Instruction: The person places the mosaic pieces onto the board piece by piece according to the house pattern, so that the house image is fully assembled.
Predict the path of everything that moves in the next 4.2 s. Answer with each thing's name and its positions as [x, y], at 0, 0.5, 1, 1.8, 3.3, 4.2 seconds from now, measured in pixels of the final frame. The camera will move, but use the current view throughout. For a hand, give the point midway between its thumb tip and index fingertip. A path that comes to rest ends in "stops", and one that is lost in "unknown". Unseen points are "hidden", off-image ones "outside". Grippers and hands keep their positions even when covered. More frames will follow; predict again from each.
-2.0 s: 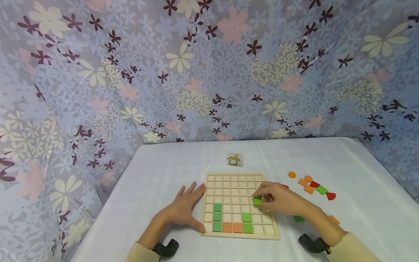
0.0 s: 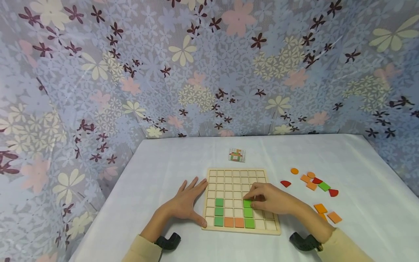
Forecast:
pale orange square tile: [312, 186] [312, 186] [312, 186] hidden [311, 187] [301, 187]
right hand: [251, 201] [257, 194] [271, 190] [286, 187] [312, 186] [302, 185]

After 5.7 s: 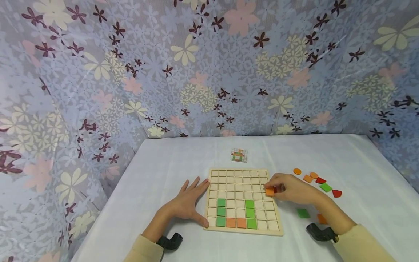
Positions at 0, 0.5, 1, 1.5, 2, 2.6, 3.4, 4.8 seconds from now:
pale orange square tile: [270, 192] [260, 193] [254, 194] [250, 195] stops
right hand: [271, 191] [261, 192] [256, 193] [252, 193] [251, 192] [266, 188] [295, 192] [323, 206]

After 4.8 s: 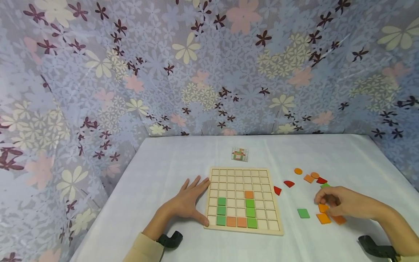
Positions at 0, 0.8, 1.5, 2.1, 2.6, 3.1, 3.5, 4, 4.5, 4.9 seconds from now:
bright orange square tile: [323, 207] [315, 202] [297, 198] [285, 196] [273, 194] [266, 193] [263, 193] [260, 192] [255, 192] [250, 192]
right hand: [324, 206] [313, 203] [297, 197] [286, 195] [275, 194] [267, 193] [265, 192] [262, 192] [257, 192] [252, 191]

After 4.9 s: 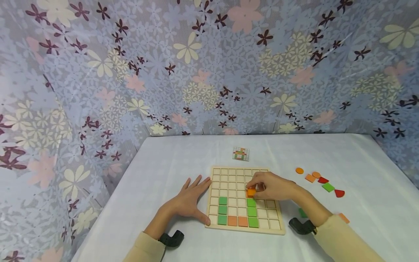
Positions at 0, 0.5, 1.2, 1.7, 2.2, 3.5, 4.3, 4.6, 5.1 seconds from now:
bright orange square tile: [251, 192] [246, 192] [242, 193] stops
pale orange square tile: [310, 178] [310, 178] [310, 178] [310, 178] [310, 178] hidden [310, 179] [309, 179] [302, 181]
right hand: [253, 191] [248, 192] [245, 193] [245, 191] [260, 186] [304, 177] [310, 178] [310, 179] [303, 180]

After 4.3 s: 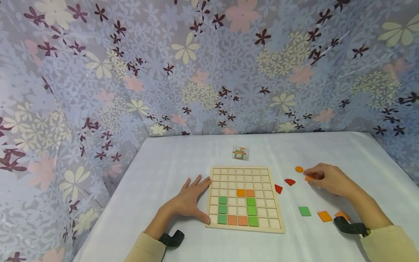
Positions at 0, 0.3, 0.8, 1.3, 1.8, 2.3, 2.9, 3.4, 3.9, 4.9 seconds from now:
pale orange square tile: [310, 178] [309, 178] [302, 179] [289, 180] [281, 181] [273, 182] [263, 182] [257, 182] [248, 183] [233, 189]
right hand: [309, 177] [310, 178] [302, 179] [291, 178] [283, 180] [274, 181] [263, 181] [257, 181] [248, 183] [235, 190]

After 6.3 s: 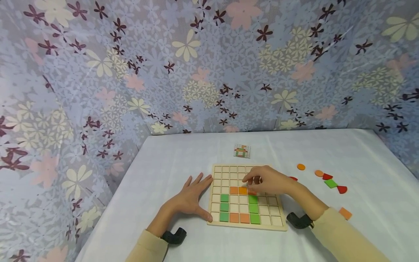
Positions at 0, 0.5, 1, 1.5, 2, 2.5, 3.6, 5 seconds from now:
pale orange square tile: [345, 213] [345, 213] [345, 213] [345, 213] [345, 213] [345, 213] [337, 210] [303, 193]
right hand: [250, 184] [267, 189] [279, 192] [291, 195] [307, 198] [323, 202] [337, 209] [304, 192]

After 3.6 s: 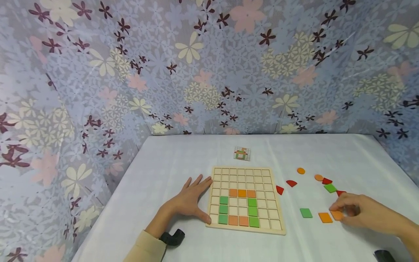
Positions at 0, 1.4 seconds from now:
pale orange square tile: [337, 215] [304, 197]
right hand: [337, 214] [304, 196]

